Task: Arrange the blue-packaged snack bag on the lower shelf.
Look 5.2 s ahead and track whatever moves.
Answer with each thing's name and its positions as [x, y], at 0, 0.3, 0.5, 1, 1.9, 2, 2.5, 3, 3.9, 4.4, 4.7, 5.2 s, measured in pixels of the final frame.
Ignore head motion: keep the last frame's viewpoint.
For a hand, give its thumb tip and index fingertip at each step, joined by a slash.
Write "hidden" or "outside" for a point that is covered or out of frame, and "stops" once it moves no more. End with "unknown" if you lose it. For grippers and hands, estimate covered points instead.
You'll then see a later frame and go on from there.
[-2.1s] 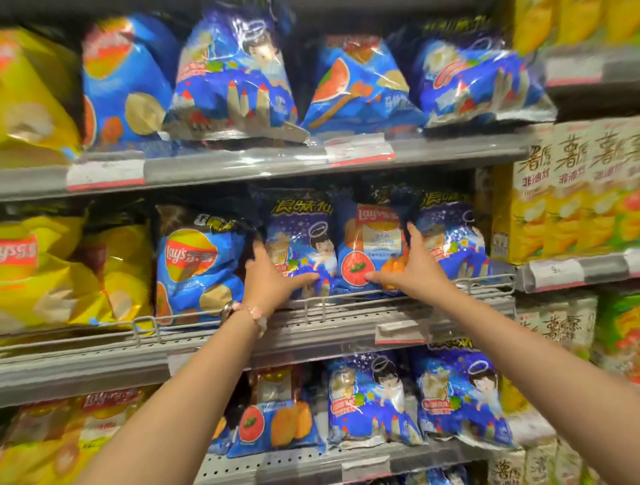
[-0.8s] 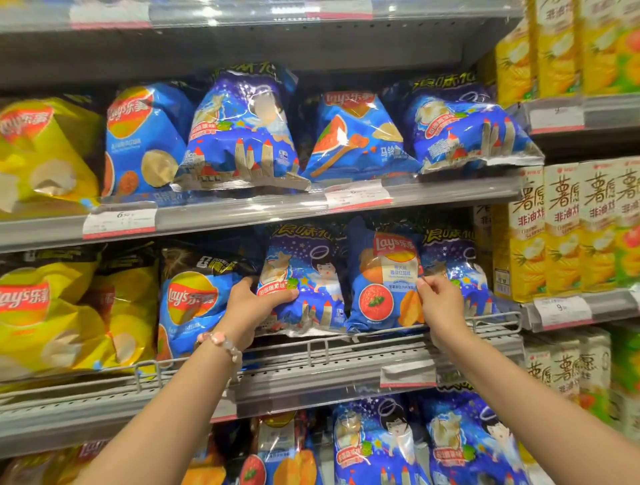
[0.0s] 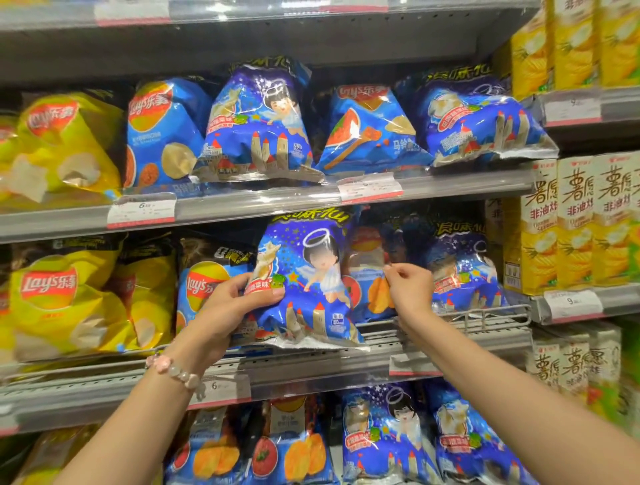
dark blue Lonely God snack bag: [303, 278] [288, 281] [294, 278] [349, 265] [380, 272] [381, 273] [385, 279] stops
blue Lay's ridged chip bag: [370, 275] [337, 288] hidden hidden [317, 283] [317, 283] [310, 288] stops
dark blue Lonely God snack bag: [258, 122] [258, 122] [258, 122] [258, 122] [258, 122] [258, 122] [258, 122] [258, 122] [258, 122] [261, 128] [264, 125] [262, 101]
blue Lay's chip bag: [370, 127] [370, 127] [370, 127] [370, 127] [370, 127] [370, 127] [370, 127] [370, 127] [370, 127] [362, 114] [362, 100] [369, 45]
left hand: [281, 296]/[280, 283] [263, 300]/[259, 284] [275, 299]/[268, 280] [337, 287]/[323, 268] [333, 316]/[297, 276] [333, 316]/[296, 275] [326, 294]/[310, 261] [294, 140]/[268, 93] [254, 114]/[222, 99] [271, 125]/[224, 143] [268, 106]/[227, 143] [262, 70]/[224, 123]
right hand: [387, 267]/[381, 277] [338, 279]/[338, 299] [332, 280]/[334, 294] [350, 260]/[361, 249] [394, 272]/[406, 259] [395, 275]/[408, 275] [394, 252]/[397, 230] [335, 130]/[354, 82] [367, 116]/[393, 99] [373, 134]/[396, 143] [373, 140]/[379, 151] [389, 135]/[392, 133]

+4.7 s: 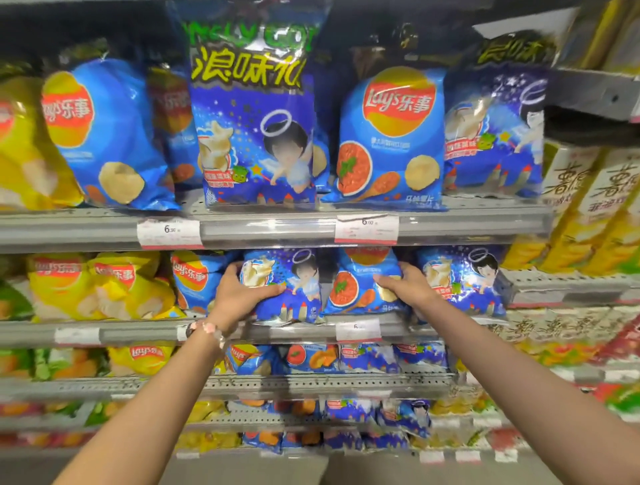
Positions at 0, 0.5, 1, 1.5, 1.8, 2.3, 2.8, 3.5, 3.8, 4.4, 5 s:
dark blue Lonely God snack bag: [282, 282] [281, 287] [280, 320] [223, 343] [205, 339] [218, 330] [303, 333] [371, 283] stops
blue Lay's chip bag: [364, 280] [370, 285] [366, 284] [283, 295] [233, 302] [104, 365] [104, 365] [280, 284] [287, 282] [286, 285] [277, 286]
left hand: [286, 289]/[251, 269] [282, 288]/[249, 271] [275, 333]/[261, 304] [207, 376]/[201, 329] [185, 370]/[187, 329] [205, 368]/[202, 327] [284, 366]/[282, 325] [309, 316]/[296, 257] [309, 319]/[298, 260] [309, 318]/[298, 259] [302, 253]/[296, 238]
right hand: [372, 278]/[378, 270] [388, 267]/[389, 278] [384, 266]/[382, 272] [327, 279]/[326, 285] [302, 273]/[302, 276] [299, 284]/[318, 268] [299, 325]/[332, 299] [370, 259]/[396, 250] [362, 263]/[370, 260] [365, 264]/[381, 251] [397, 229]/[396, 213]

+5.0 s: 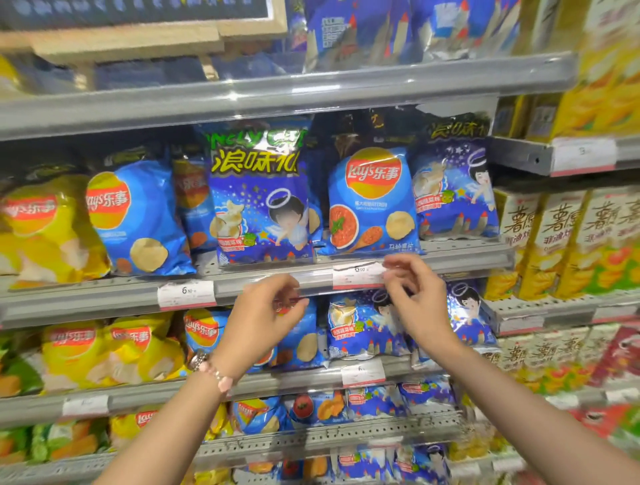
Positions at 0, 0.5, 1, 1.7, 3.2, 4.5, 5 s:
dark blue Lonely God snack bag: [260, 192] [260, 192] [259, 193] [216, 190] [261, 215] [224, 217] [349, 214]
blue Lay's chip bag: [371, 198] [371, 198] [369, 200] [349, 192] [349, 195] [292, 197] [248, 212]
left hand: [305, 301]/[300, 289] [314, 237]/[222, 193] [310, 226]/[210, 193] [271, 229]/[174, 196] [281, 235]/[201, 171] [253, 264]/[164, 211] [277, 262]/[239, 210]
right hand: [385, 273]/[382, 261] [364, 234]/[409, 192] [362, 234]/[402, 190] [349, 227]/[381, 183] [341, 223]/[377, 181] [213, 249]/[241, 200] [359, 214]/[366, 198]

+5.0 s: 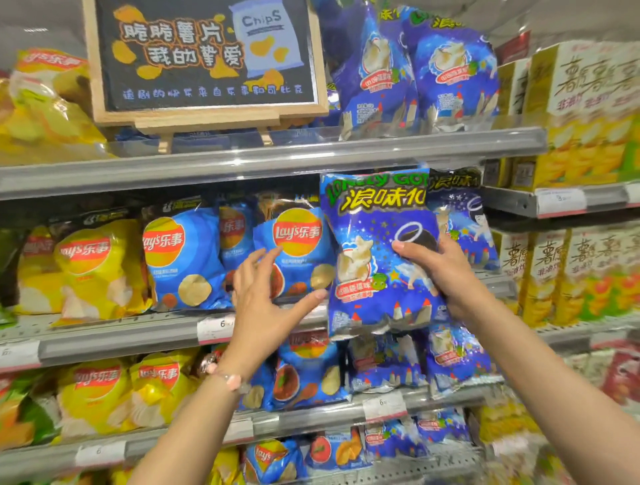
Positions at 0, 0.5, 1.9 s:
dark blue Lonely God snack bag: [383, 250] [393, 230] [382, 230]
left hand: [328, 291]/[287, 248] [332, 271]/[284, 226] [327, 267]/[307, 227]
right hand: [393, 250]/[395, 237] [398, 224]/[404, 211] [368, 266]/[399, 200]

